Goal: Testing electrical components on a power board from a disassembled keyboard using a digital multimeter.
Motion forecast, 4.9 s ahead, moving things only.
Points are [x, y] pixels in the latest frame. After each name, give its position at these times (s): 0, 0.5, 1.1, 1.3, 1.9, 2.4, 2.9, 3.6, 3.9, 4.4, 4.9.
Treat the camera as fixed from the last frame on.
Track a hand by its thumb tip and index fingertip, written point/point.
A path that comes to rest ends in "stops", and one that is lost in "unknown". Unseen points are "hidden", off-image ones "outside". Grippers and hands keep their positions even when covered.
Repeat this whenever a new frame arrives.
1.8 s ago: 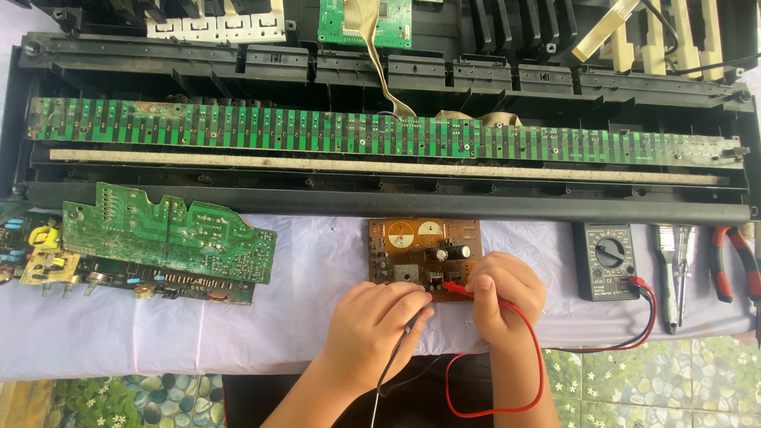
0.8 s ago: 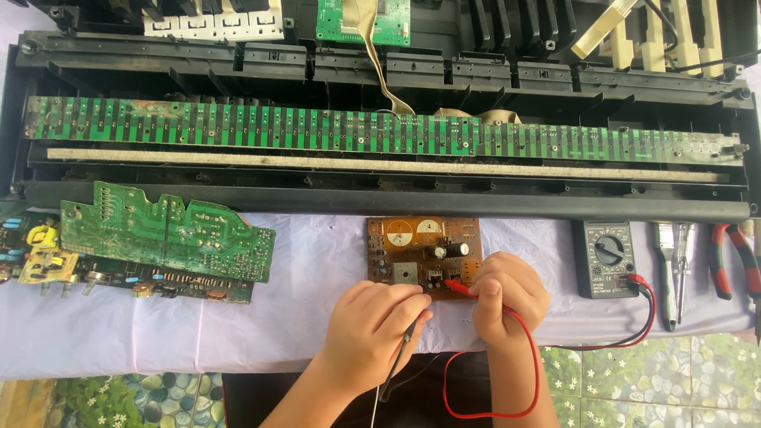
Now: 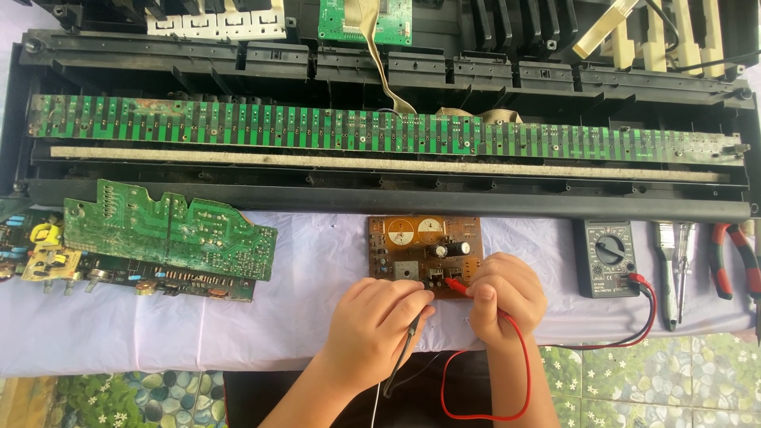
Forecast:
red multimeter probe: [460, 287] [459, 286] [466, 263] [456, 265] [458, 266] [478, 262] [470, 267] stops
black multimeter probe: [415, 323] [416, 322] [407, 296] [403, 269] [403, 279] [454, 262] [439, 274] stops
left hand: [427, 303]/[428, 298] [427, 302]/[429, 296] [422, 286]/[421, 280] [420, 265]/[419, 260] [415, 273]/[419, 270] [462, 264]/[454, 261] [449, 274]/[449, 272] stops
right hand: [487, 287]/[477, 300] [485, 286]/[477, 300] [500, 227]/[483, 267] [475, 229]/[482, 272] [471, 236]/[488, 275] [493, 232]/[511, 274] [482, 239]/[509, 272] [478, 249]/[501, 276] stops

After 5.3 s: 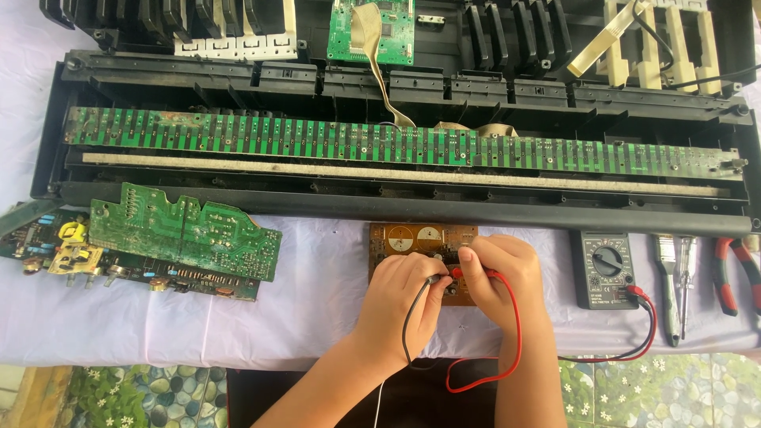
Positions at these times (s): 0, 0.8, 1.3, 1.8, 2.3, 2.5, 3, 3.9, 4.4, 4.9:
red multimeter probe: [458, 272] [458, 272] [476, 297] [471, 283] [490, 289] [488, 288] [467, 267] [489, 262] [454, 271] [449, 276]
black multimeter probe: [433, 279] [434, 278] [430, 294] [439, 307] [452, 305] [449, 301] [399, 259] [414, 245] stops
left hand: [441, 277]/[441, 273] [442, 276]/[441, 274] [444, 287]/[446, 280] [453, 299]/[460, 290] [452, 296]/[458, 298] [449, 295]/[456, 294] [411, 259]/[422, 258] [422, 244]/[434, 236] [425, 245]/[434, 238] [430, 244]/[437, 246]
right hand: [467, 249]/[489, 278] [467, 249]/[491, 279] [503, 261]/[498, 297] [482, 256]/[498, 288] [468, 270]/[479, 303] [470, 271]/[483, 298] [489, 244]/[487, 280] [534, 243]/[501, 276] [466, 261]/[475, 287] [456, 258]/[473, 288]

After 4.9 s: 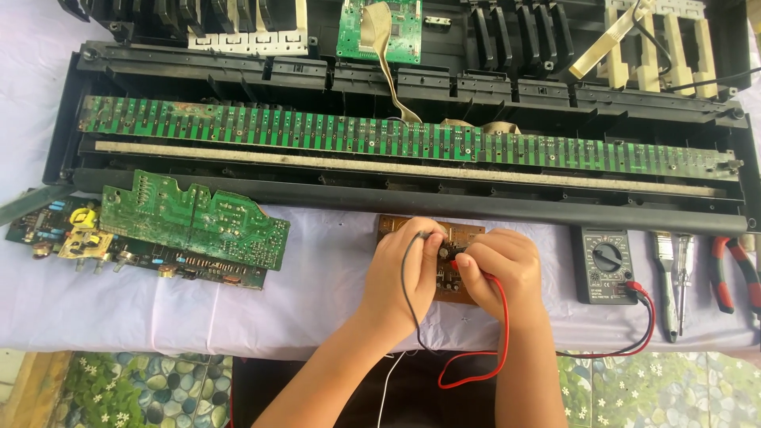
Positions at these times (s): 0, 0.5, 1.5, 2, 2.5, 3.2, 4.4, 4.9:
red multimeter probe: [454, 265] [486, 267] [617, 310] [705, 338] [703, 307] [660, 273] [642, 271] [645, 266]
black multimeter probe: [424, 234] [440, 219] [473, 284] [676, 352] [687, 304] [646, 268] [635, 268] [636, 265]
left hand: [436, 233]/[443, 237] [454, 223]/[453, 241] [460, 279]/[468, 269] [369, 230]/[371, 205] [314, 200]/[336, 203] [300, 196]/[326, 204] [288, 196]/[317, 204] [281, 197]/[312, 203]
right hand: [462, 246]/[477, 278] [460, 242]/[475, 271] [461, 290]/[451, 254] outside/[705, 364] [715, 320]/[731, 322] [659, 298]/[663, 281] [648, 299]/[644, 293] [685, 311]/[689, 301]

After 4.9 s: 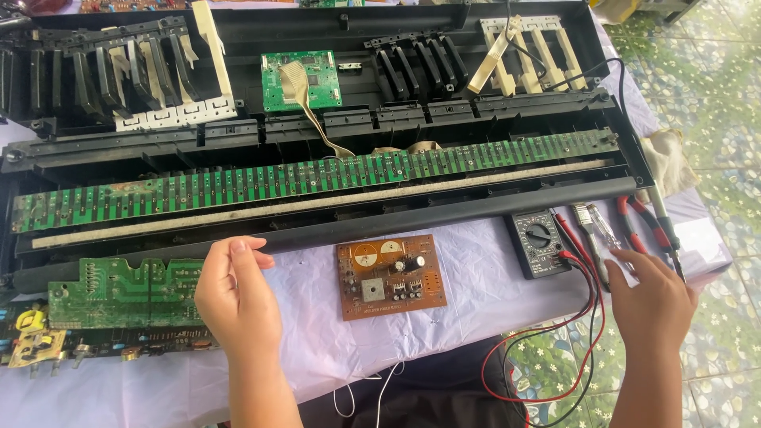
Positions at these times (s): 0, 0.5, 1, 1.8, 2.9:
small gray-handled brush: [592, 243] [592, 243] [590, 242] [611, 248] [580, 240]
right hand: [610, 264]/[611, 255] [604, 276]/[607, 270] [602, 277]/[608, 273] [654, 283]/[636, 284] [605, 256]/[594, 249]

